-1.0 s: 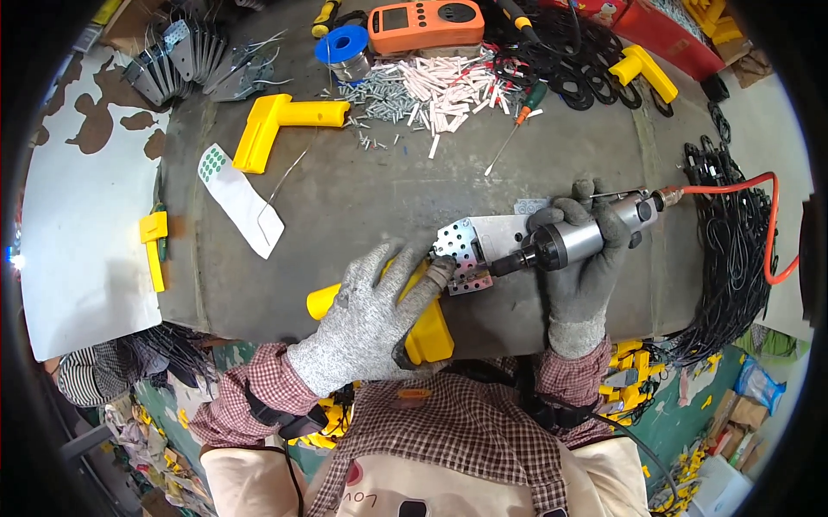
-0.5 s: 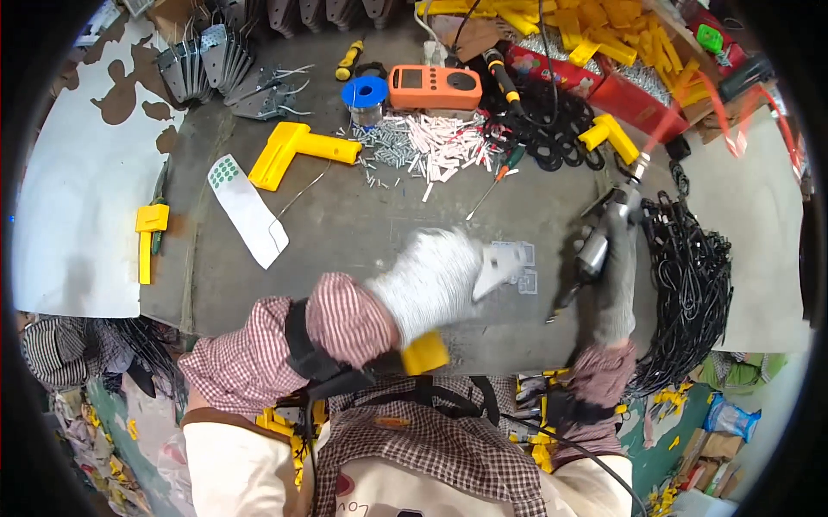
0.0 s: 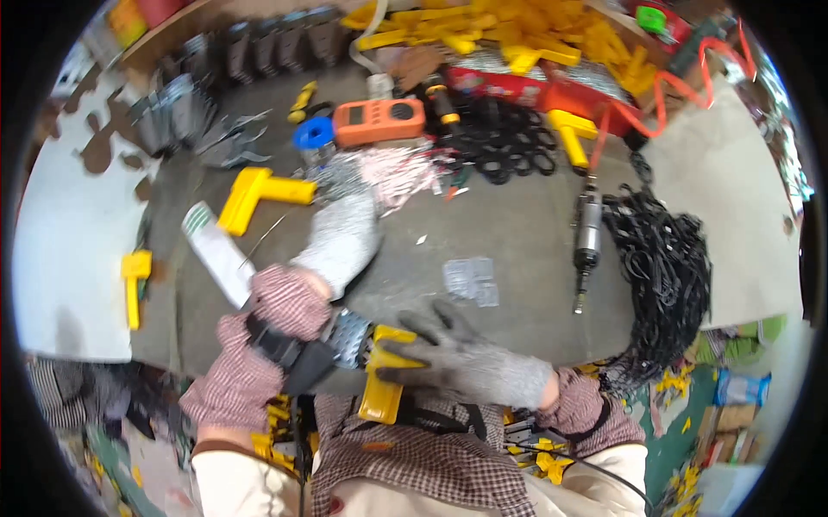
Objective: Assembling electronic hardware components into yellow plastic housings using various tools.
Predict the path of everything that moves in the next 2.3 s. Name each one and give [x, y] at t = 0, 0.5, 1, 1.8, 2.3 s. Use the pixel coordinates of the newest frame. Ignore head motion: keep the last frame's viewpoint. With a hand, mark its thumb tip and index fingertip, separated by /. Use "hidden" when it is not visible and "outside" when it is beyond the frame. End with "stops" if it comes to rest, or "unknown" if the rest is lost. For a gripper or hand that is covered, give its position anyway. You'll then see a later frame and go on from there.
yellow plastic housing with perforated metal plate: [388, 357] [390, 309] stops
black power cord: hidden hidden [610, 313] [531, 227] [526, 220]
small white insulating sleeve: hidden [343, 266] [350, 271] [422, 269] [402, 261]
left hand: [376, 225]/[361, 214] [331, 274]/[333, 262] [338, 273]/[348, 270] [405, 262]/[422, 252] [380, 252]/[393, 246]
right hand: [412, 378]/[385, 356] [679, 259]/[692, 253] [620, 228]/[598, 220] [452, 279]/[450, 262] [417, 237]/[417, 229]

